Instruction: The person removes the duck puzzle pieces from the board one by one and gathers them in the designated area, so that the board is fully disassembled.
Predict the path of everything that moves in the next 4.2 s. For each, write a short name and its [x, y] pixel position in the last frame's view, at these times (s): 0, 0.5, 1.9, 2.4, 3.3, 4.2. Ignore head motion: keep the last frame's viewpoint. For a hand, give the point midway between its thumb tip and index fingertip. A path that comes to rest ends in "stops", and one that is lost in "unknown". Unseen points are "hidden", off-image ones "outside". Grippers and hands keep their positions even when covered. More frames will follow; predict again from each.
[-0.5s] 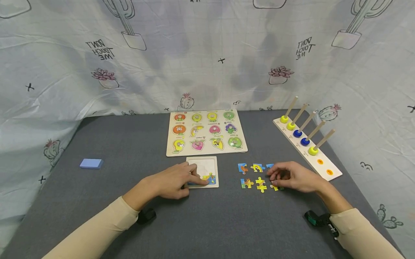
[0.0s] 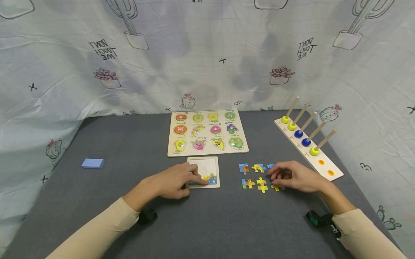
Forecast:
left hand: [195, 187] [195, 188] [206, 186] [216, 201] [221, 207] [219, 210]
right hand: [270, 181] [265, 176] [236, 172] [215, 170] [197, 171] [193, 169]

